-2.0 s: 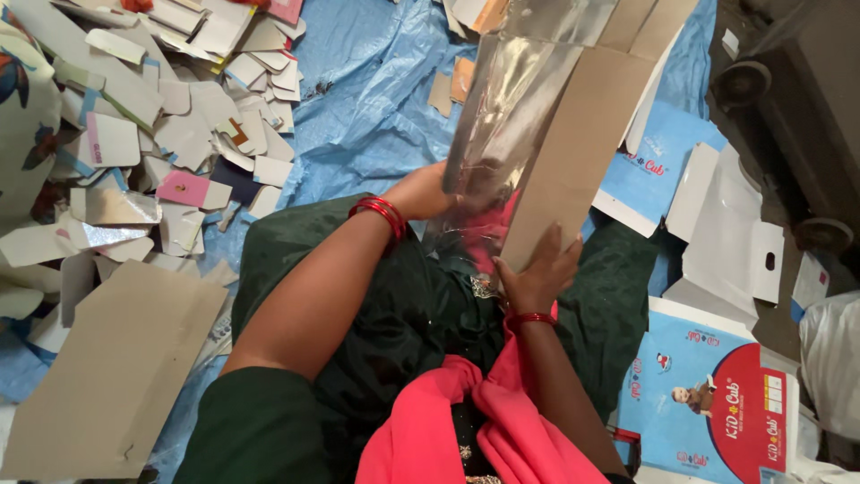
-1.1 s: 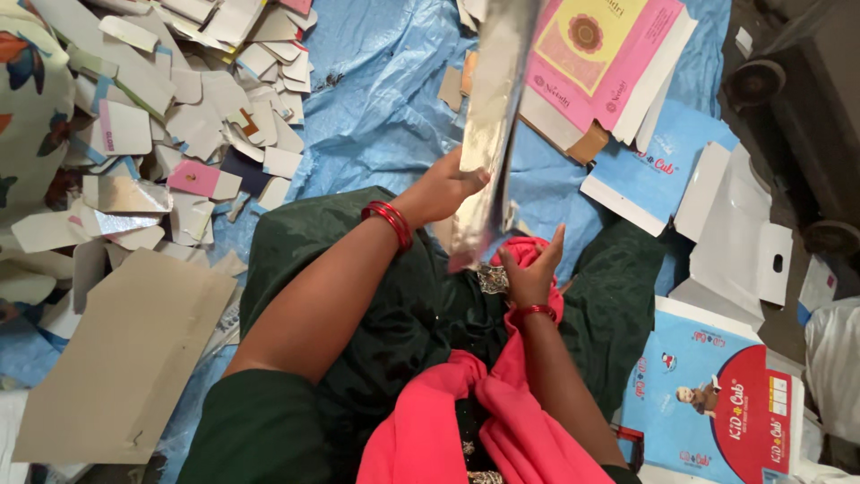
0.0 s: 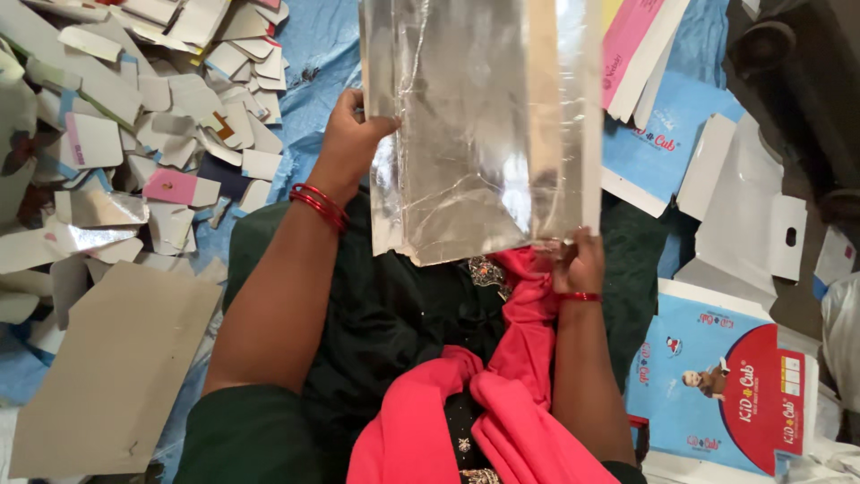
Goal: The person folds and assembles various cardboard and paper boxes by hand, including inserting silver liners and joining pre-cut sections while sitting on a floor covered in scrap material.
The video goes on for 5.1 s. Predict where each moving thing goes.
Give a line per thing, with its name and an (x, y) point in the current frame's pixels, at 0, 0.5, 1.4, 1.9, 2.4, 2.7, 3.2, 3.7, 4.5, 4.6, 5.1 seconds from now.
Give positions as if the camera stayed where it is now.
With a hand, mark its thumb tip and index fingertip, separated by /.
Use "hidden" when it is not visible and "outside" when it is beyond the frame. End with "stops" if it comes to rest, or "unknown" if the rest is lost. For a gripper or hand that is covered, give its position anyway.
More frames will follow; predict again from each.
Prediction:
large silver-lined cardboard box blank: (481, 114) (439, 112) (395, 84) (399, 95) (411, 95) (409, 96) (405, 101) (398, 94) (387, 88) stops
small crumpled silver flap: hidden hidden hidden hidden hidden hidden hidden (487, 263) (537, 241) (614, 226) (369, 214)
left hand: (395, 121)/(382, 98) (374, 101)/(373, 89) (466, 170)/(507, 137) (505, 190)/(528, 177) (484, 192)/(502, 183) (469, 197)/(503, 172) (488, 215)/(490, 210) (484, 230)/(486, 221) (487, 195)/(487, 192) (489, 195)/(485, 196) (487, 158)/(488, 150)
right hand: (592, 230)/(582, 233) (518, 239)/(522, 240) (502, 195)/(513, 186) (512, 201)/(520, 193) (486, 228)/(517, 204) (515, 220)/(530, 203) (516, 226)/(511, 218) (480, 228)/(488, 219) (569, 214)/(565, 218) (617, 213)/(617, 212) (518, 205)/(520, 181)

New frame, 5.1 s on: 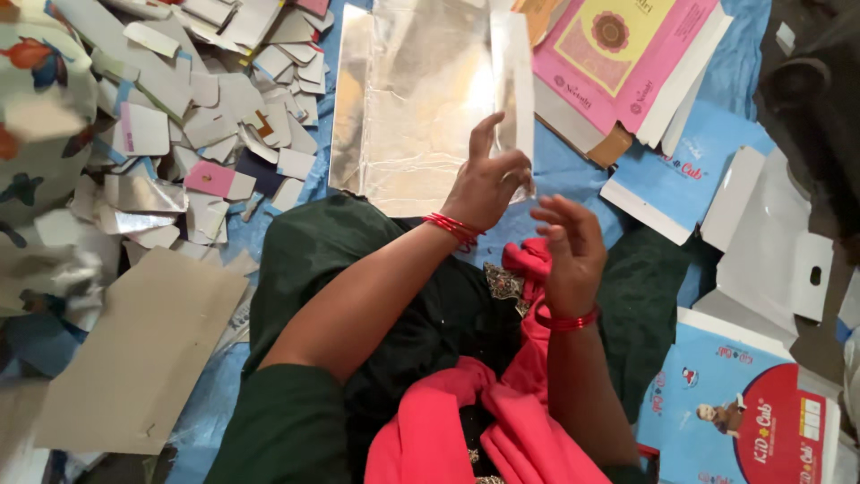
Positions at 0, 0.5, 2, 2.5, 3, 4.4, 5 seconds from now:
large silver-lined cardboard box blank: (430, 101) (570, 68) (672, 144) (653, 141) (747, 173) (507, 217) (510, 230)
small crumpled silver flap: (435, 219) (160, 180) stops
left hand: (523, 174)/(525, 166) (416, 175)/(453, 212) (461, 154)/(487, 147) (482, 168)/(490, 127) (512, 184)/(520, 154) (415, 75)/(449, 43) (465, 140)/(494, 74)
right hand: (553, 221)/(555, 199) (533, 224)/(516, 196) (674, 239)/(695, 223) (636, 247)/(647, 219) (691, 257)/(691, 228) (558, 305)/(562, 279) (519, 189)/(535, 167)

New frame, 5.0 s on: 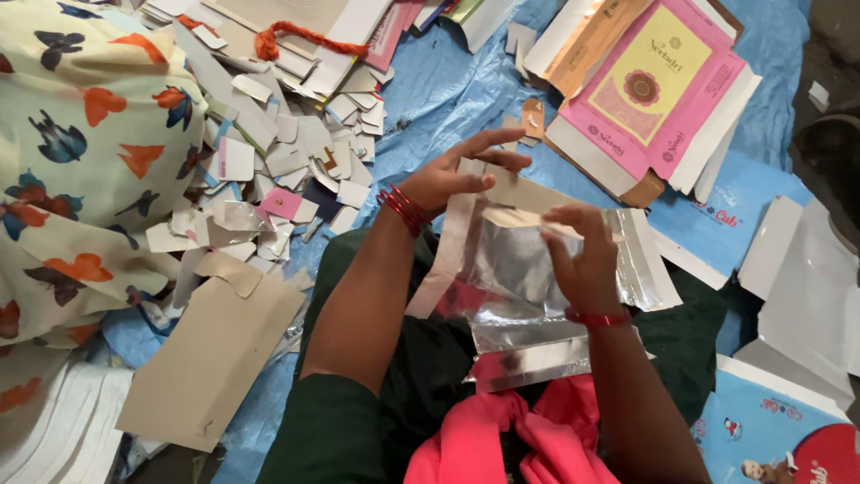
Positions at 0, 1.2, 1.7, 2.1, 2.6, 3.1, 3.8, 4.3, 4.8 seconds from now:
large silver-lined cardboard box blank: (535, 269) (523, 261) (523, 269) (521, 266) (533, 268) (519, 253) (533, 275) (522, 252) (546, 256)
small rounded shiny foil flap: hidden (507, 183) (499, 195) hidden hidden hidden (494, 188) (320, 112) (331, 131)
left hand: (493, 188)/(519, 133) (481, 176)/(507, 124) (488, 191)/(505, 174) (483, 186)/(481, 178) (477, 186)/(475, 191) (480, 166)/(476, 167) (493, 178)/(487, 178) (354, 86)/(304, 96) (495, 203)/(476, 168)
right hand: (545, 232)/(559, 213) (541, 181)/(546, 173) (515, 185)/(518, 179) (497, 210)/(509, 179) (494, 198)/(491, 198) (484, 171)/(492, 176) (485, 197)/(492, 192) (483, 207)/(490, 186) (615, 337)/(630, 318)

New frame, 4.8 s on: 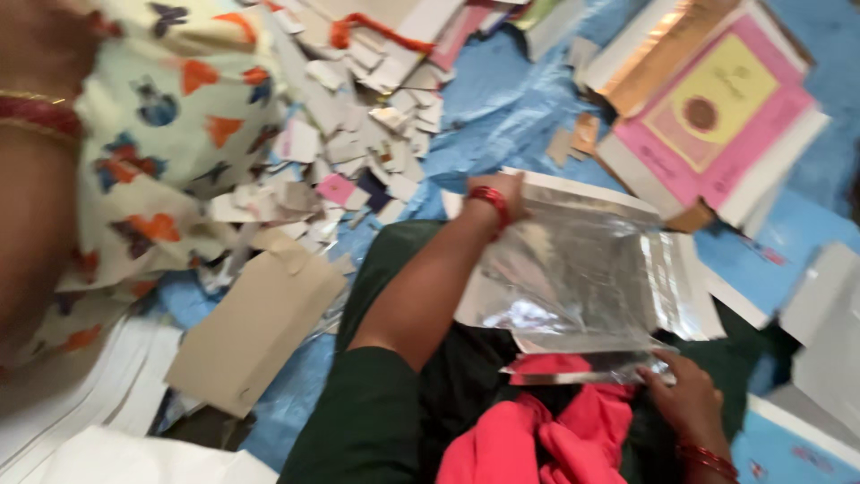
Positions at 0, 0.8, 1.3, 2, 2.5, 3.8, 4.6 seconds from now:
large silver-lined cardboard box blank: (580, 276) (586, 282) (585, 284) (575, 281) (570, 294) (646, 230) (574, 239)
left hand: (536, 216)/(521, 180) (517, 204)/(508, 171) (528, 205)/(539, 176) (538, 198)/(547, 173) (529, 201)/(555, 178) (498, 141)/(504, 133) outside
right hand: (644, 368)/(662, 350) (709, 390)/(744, 388) (707, 388)/(743, 390) (714, 232)/(697, 237) (556, 350)/(577, 324) (687, 359)/(660, 332) (596, 306)/(591, 299)

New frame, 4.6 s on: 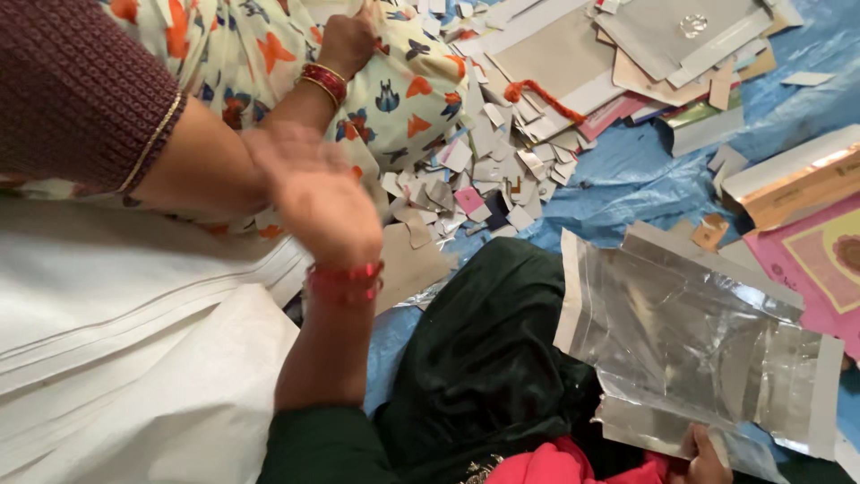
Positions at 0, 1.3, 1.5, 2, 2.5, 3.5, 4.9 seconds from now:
large silver-lined cardboard box blank: (699, 339) (693, 327) (694, 324) (722, 357) outside outside (859, 324)
left hand: (266, 140)/(282, 117) (447, 243)/(427, 201) (440, 240)/(420, 199) (640, 259)/(639, 208) (698, 276)/(704, 261) (660, 446)/(706, 391) (796, 276)/(780, 276)
right hand: (700, 416)/(697, 408) (683, 406)/(690, 400) (680, 409)/(690, 388) (706, 394)/(714, 381) outside outside unknown

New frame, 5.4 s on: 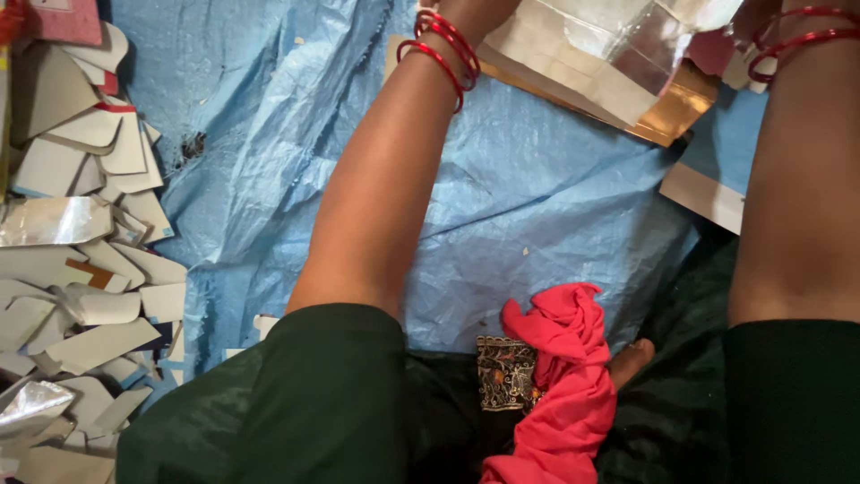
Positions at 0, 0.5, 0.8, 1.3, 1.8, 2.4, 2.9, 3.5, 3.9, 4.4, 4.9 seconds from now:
large silver-lined cardboard box blank: (614, 33) (596, 21) (505, 171) stops

